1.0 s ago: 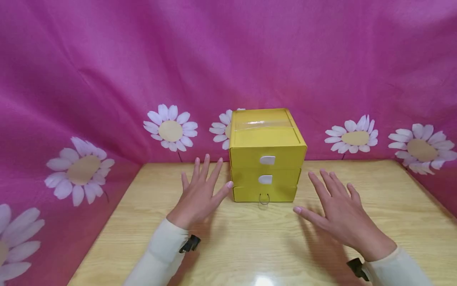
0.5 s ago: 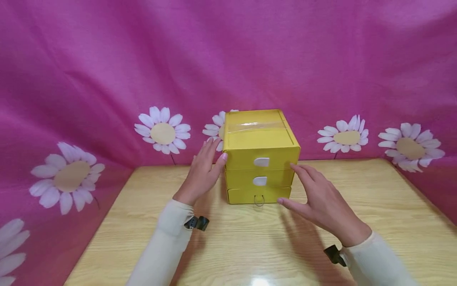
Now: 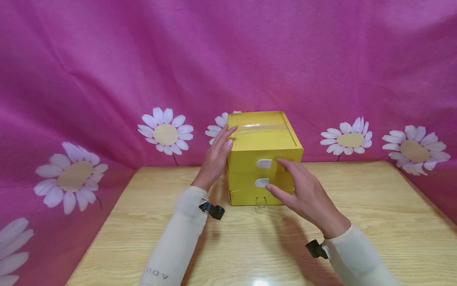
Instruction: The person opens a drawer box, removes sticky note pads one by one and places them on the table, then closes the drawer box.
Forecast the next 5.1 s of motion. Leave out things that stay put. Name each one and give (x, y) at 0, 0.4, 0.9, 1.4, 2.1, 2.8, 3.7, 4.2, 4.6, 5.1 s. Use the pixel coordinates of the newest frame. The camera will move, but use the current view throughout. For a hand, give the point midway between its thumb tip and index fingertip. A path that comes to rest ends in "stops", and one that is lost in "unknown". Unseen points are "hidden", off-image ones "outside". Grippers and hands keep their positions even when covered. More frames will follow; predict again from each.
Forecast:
yellow drawer with white handle: (264, 160) (264, 160) (264, 160) (263, 161) (264, 165) (264, 170) (267, 178) (267, 180) (268, 183) (268, 186)
left hand: (237, 134) (238, 138) (236, 142) (233, 144) stops
right hand: (273, 172) (265, 166) (266, 166) (272, 164) (272, 167) (272, 172) (274, 182) (274, 187) (275, 192) (277, 196)

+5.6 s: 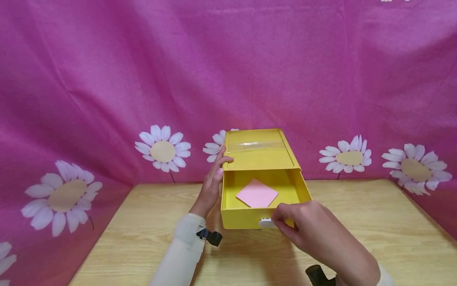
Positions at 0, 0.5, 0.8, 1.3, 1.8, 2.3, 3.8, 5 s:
yellow drawer with white handle: (265, 211) (265, 217) (266, 219) (266, 223) stops
pink sticky note pad: (257, 195) (257, 195) (257, 195) (257, 195) (257, 195) (257, 195) (247, 207) (253, 207)
right hand: (275, 222) (277, 230) (277, 232) (278, 236) (275, 236) (272, 230) (250, 207) (262, 208)

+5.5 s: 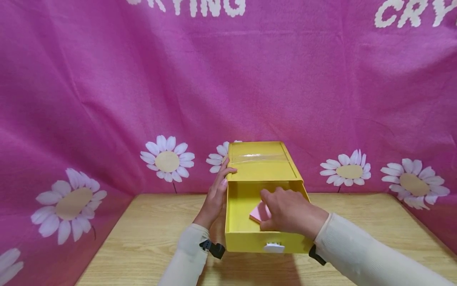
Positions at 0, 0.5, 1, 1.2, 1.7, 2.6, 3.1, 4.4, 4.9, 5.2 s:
pink sticky note pad: (261, 213) (262, 207) (274, 200) (279, 194) (300, 192) (337, 216) (339, 234) (332, 251) stops
right hand: (266, 215) (267, 208) (277, 200) (282, 194) (301, 189) (335, 211) (336, 232) (336, 256) stops

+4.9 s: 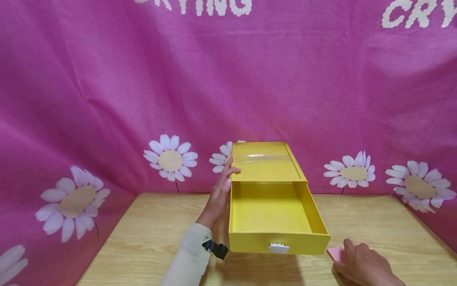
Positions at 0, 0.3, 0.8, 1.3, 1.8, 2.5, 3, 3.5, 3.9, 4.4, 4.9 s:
yellow drawer with white handle: (276, 234) (276, 234) (276, 234) (276, 234) (276, 234) (276, 234) (276, 234) (276, 232) (275, 226) (273, 218) (271, 209)
pink sticky note pad: (338, 255) (339, 255) (339, 254) (358, 258) stops
right hand: (340, 257) (339, 257) (336, 255) (325, 246) (329, 239) (292, 251) (287, 250) (282, 244) (282, 237) (283, 228) (280, 215)

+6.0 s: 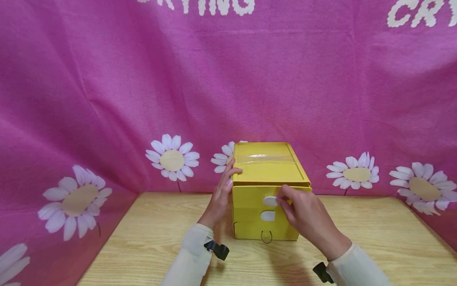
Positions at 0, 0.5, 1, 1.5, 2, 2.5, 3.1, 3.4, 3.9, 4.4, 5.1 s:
right hand: (280, 199) (279, 196) (278, 195) (278, 195) (278, 195) (277, 194) (279, 207) (278, 211) (274, 212) stops

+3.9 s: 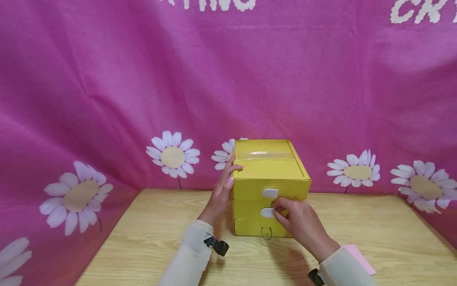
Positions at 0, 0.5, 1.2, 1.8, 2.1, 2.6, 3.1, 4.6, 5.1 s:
yellow drawer with white handle: (268, 211) (268, 210) (267, 212) (268, 215) (269, 217) (269, 219) (269, 223) (272, 236) (272, 240)
right hand: (274, 209) (274, 209) (274, 211) (276, 215) (276, 217) (277, 222) (277, 228) (284, 246) (284, 249)

